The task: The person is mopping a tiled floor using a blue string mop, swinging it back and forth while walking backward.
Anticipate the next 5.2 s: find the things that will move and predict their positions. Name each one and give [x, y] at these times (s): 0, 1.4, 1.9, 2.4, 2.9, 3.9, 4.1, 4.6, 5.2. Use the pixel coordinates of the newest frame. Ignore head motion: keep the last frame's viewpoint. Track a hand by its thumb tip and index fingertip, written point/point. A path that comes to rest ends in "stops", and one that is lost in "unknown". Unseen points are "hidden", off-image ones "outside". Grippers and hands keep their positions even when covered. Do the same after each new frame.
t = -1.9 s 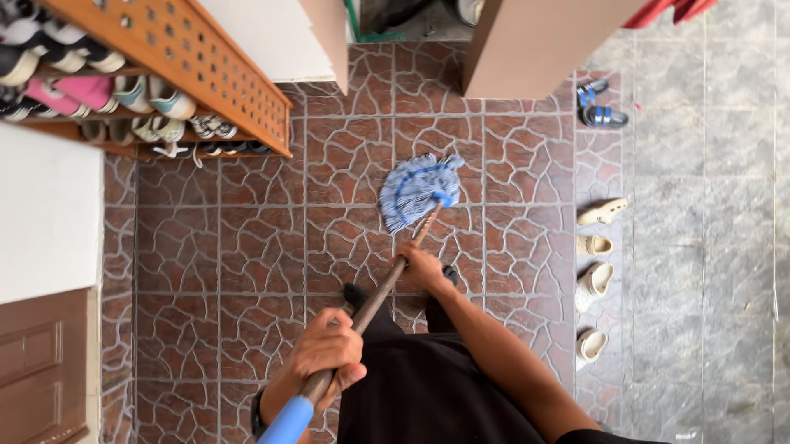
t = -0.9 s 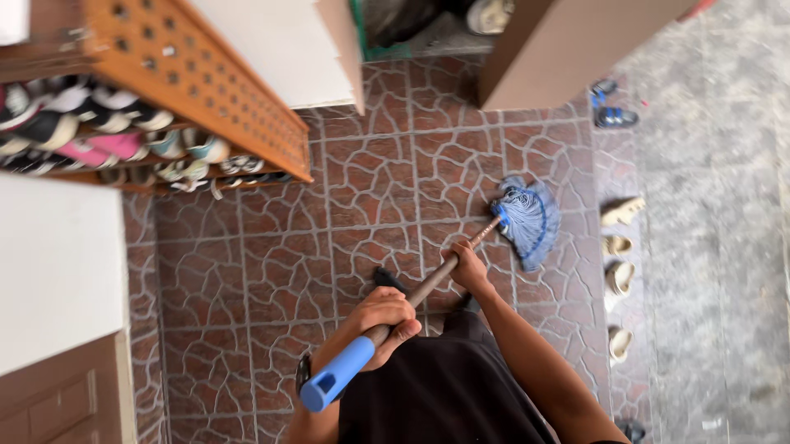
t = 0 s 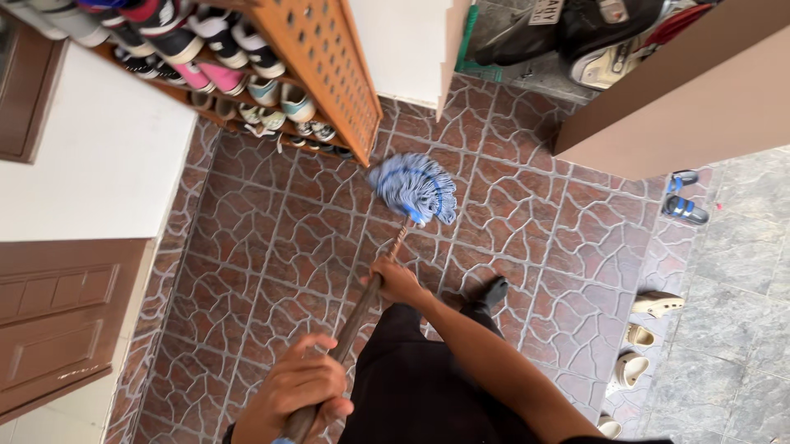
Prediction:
blue string mop with long handle: [368, 298] [558, 244] [411, 226] [402, 238] [495, 214] [482, 189] [505, 206] [493, 239] [529, 248]
left hand: [356, 407]/[333, 403] [591, 264]/[576, 255] [421, 279]/[401, 286] [450, 311]/[418, 318] [526, 263]/[509, 263] [509, 240]/[493, 241] [534, 252]/[514, 253] [489, 282]/[482, 287] [542, 293]/[527, 298]
right hand: [363, 282]/[375, 276] [545, 238]/[550, 239] [410, 213]/[410, 206] [385, 228]/[396, 226] [489, 198]/[486, 195] [473, 172]/[476, 169] [492, 196]/[496, 193] [487, 229]/[489, 224] [506, 240]/[509, 242]

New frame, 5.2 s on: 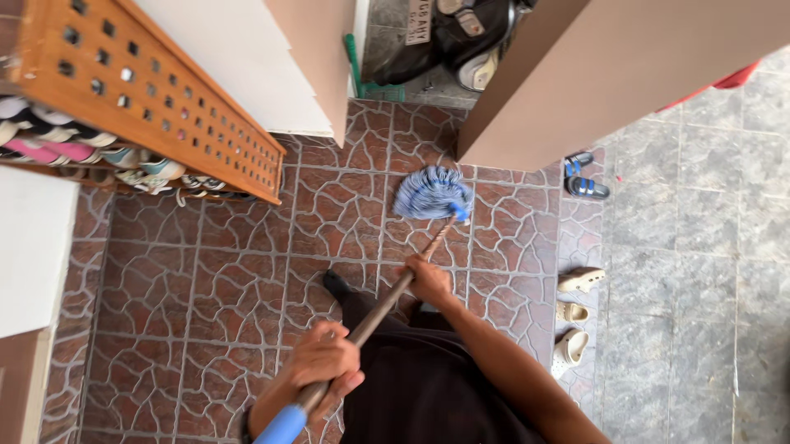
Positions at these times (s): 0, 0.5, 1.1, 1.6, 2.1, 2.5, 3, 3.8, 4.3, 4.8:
blue string mop with long handle: [396, 291] [505, 266] [379, 292] [282, 333] [423, 346] [481, 391] [378, 416] outside outside outside
left hand: [359, 372]/[348, 379] [494, 315]/[483, 313] [342, 370]/[324, 373] outside outside outside outside outside outside outside
right hand: [397, 273]/[403, 273] [503, 245]/[514, 241] [392, 263]/[401, 263] [300, 306]/[306, 297] [418, 305]/[427, 301] [475, 345]/[484, 344] [391, 359]/[399, 355] [360, 421]/[368, 415] [491, 415]/[492, 409] outside

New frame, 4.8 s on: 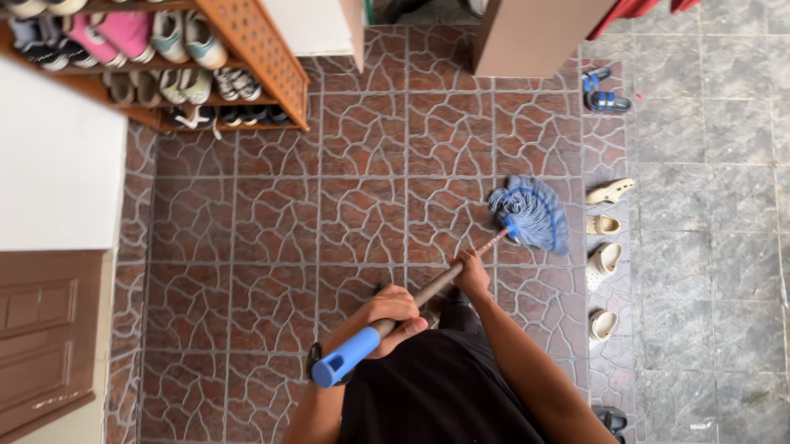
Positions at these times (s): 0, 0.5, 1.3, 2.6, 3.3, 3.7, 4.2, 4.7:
blue string mop with long handle: [443, 280] [332, 324] [502, 346] outside outside outside outside outside
left hand: [427, 331]/[407, 334] [290, 428]/[269, 436] outside/[491, 443] outside outside outside outside outside
right hand: [450, 263]/[454, 259] [347, 292]/[349, 287] [493, 308]/[499, 300] [334, 437]/[345, 426] [494, 414]/[505, 409] outside/[477, 443] outside outside

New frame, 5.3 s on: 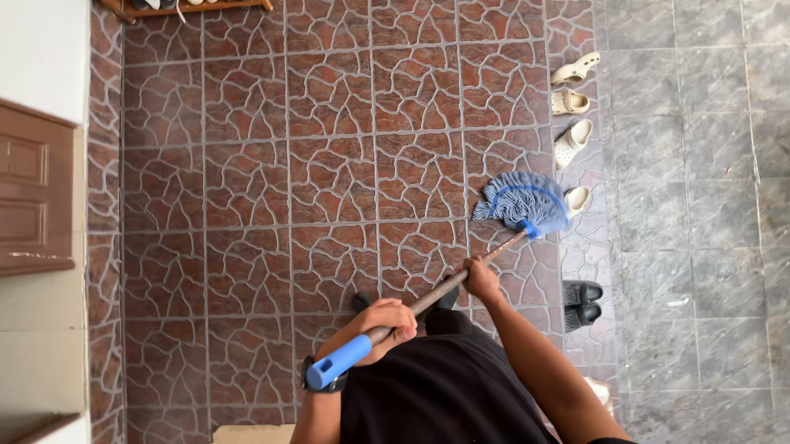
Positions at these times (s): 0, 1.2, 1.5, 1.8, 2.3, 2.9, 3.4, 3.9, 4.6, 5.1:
blue string mop with long handle: [451, 284] [337, 395] [436, 383] [455, 407] outside outside outside outside outside outside
left hand: [415, 337]/[406, 336] outside outside outside outside outside outside outside outside outside
right hand: [458, 270]/[461, 267] [357, 359]/[357, 355] [442, 338]/[446, 333] [459, 355]/[468, 355] [362, 389]/[370, 386] outside outside/[444, 438] outside outside outside

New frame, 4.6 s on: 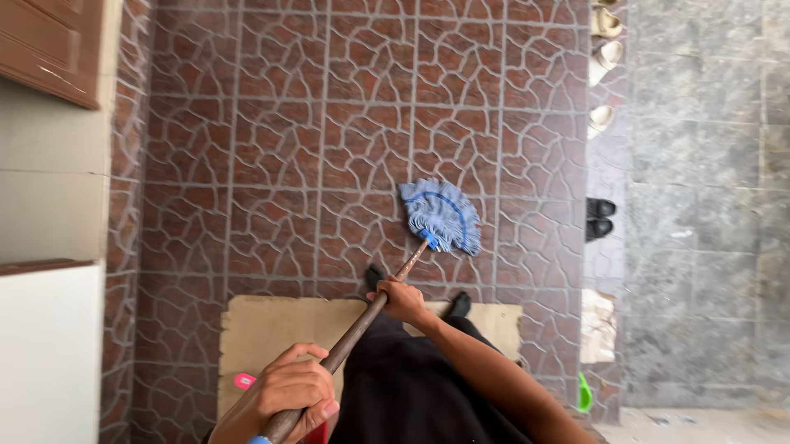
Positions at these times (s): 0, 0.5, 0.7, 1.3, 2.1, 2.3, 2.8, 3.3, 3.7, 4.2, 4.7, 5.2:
blue string mop with long handle: [372, 312] [501, 306] [532, 316] [432, 332] [473, 355] [535, 357] [602, 405] [561, 390] [496, 370] [396, 413] [424, 427] [475, 353]
left hand: [343, 394]/[321, 407] [507, 382]/[498, 378] [551, 386]/[536, 372] [415, 420]/[404, 422] outside outside/[547, 441] outside outside/[581, 443] outside outside outside [457, 440]/[445, 433]
right hand: [368, 300]/[381, 298] [491, 284]/[493, 280] [513, 290]/[521, 290] [430, 300]/[435, 300] [455, 317]/[462, 321] [513, 318]/[519, 318] [581, 365]/[581, 371] [544, 355]/[546, 361] [481, 326]/[488, 329] [369, 360]/[380, 358] [401, 377]/[413, 373] [479, 311]/[487, 312]

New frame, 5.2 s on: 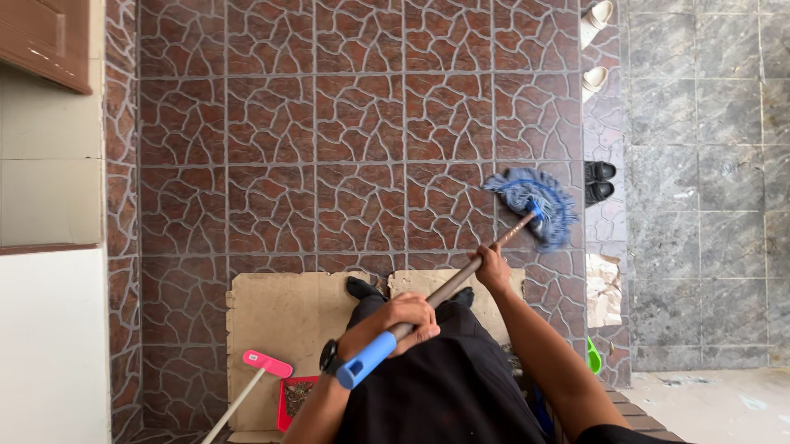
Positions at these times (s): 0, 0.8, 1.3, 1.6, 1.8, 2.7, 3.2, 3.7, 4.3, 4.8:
blue string mop with long handle: [460, 277] [212, 300] [249, 278] [346, 233] [360, 219] [227, 205] [371, 147] [332, 127] [206, 96] [310, 82]
left hand: [436, 333]/[423, 324] [146, 384]/[117, 407] [155, 384]/[120, 388] [284, 284]/[264, 284] [304, 251]/[290, 255] [153, 239]/[132, 255] [318, 154]/[309, 157] [265, 105]/[257, 103] [139, 72]/[109, 79] [248, 51]/[234, 58]
right hand: [468, 252]/[475, 252] [230, 288]/[248, 287] [273, 272]/[291, 269] [369, 227]/[371, 224] [384, 209]/[391, 208] [246, 212]/[260, 206] [398, 158]/[397, 150] [355, 147]/[368, 145] [229, 126]/[238, 123] [330, 113]/[337, 109]

